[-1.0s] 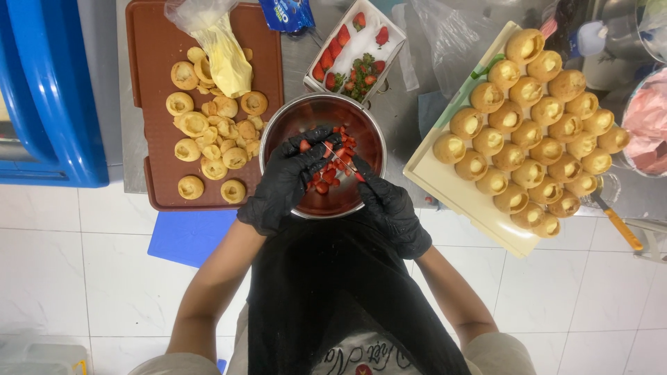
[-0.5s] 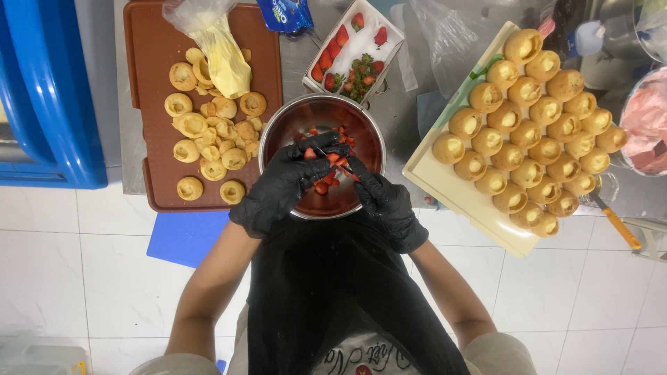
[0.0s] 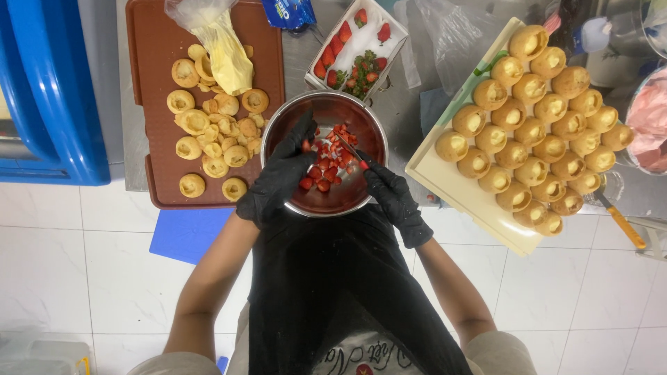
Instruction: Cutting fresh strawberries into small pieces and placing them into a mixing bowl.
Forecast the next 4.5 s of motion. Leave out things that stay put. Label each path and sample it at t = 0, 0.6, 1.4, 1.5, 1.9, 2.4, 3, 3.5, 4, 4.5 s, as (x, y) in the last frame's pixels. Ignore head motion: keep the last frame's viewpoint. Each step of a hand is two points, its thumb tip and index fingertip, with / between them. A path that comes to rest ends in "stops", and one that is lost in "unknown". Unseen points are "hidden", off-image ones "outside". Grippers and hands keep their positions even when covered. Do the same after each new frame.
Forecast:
small red-handled knife: (357, 158) (343, 163) (337, 160) (338, 159) (342, 157) (347, 155) (344, 158) (339, 158) (339, 157) (356, 154)
sliced strawberry piece: (306, 145) (322, 142) (331, 142) (335, 145) (338, 143) (332, 142) (335, 143) (330, 143) (332, 148) (331, 150)
left hand: (316, 156)/(310, 112) (312, 141)/(338, 111) (327, 151)/(325, 103) (338, 158)/(325, 108) (332, 162)/(333, 123) (320, 143)/(331, 131) (324, 146)/(330, 138) (319, 143)/(320, 124) (322, 149)/(325, 128) (315, 154)/(312, 125)
right hand: (369, 179)/(362, 161) (353, 190)/(354, 158) (345, 187)/(347, 157) (351, 186)/(351, 157) (358, 184)/(353, 156) (356, 180)/(357, 151) (358, 191)/(357, 158) (354, 191)/(353, 155) (356, 187)/(353, 155) (364, 174)/(363, 143)

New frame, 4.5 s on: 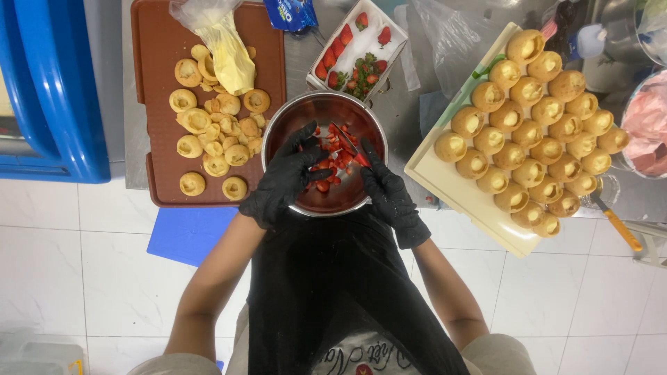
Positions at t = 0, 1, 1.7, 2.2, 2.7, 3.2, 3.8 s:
small red-handled knife: (356, 154) (353, 175) (355, 174) (353, 176) (356, 161) (373, 154) (359, 164)
left hand: (316, 153)/(313, 125) (325, 163)/(332, 153) (322, 160)/(323, 149) (328, 164)/(329, 151) (322, 158)/(325, 127) (316, 138)/(326, 125) (346, 148)/(347, 127)
right hand: (364, 174)/(364, 144) (369, 199)/(364, 169) (367, 195)/(362, 167) (366, 196)/(361, 170) (366, 183)/(364, 153) (374, 176)/(378, 150) (366, 183)/(363, 161)

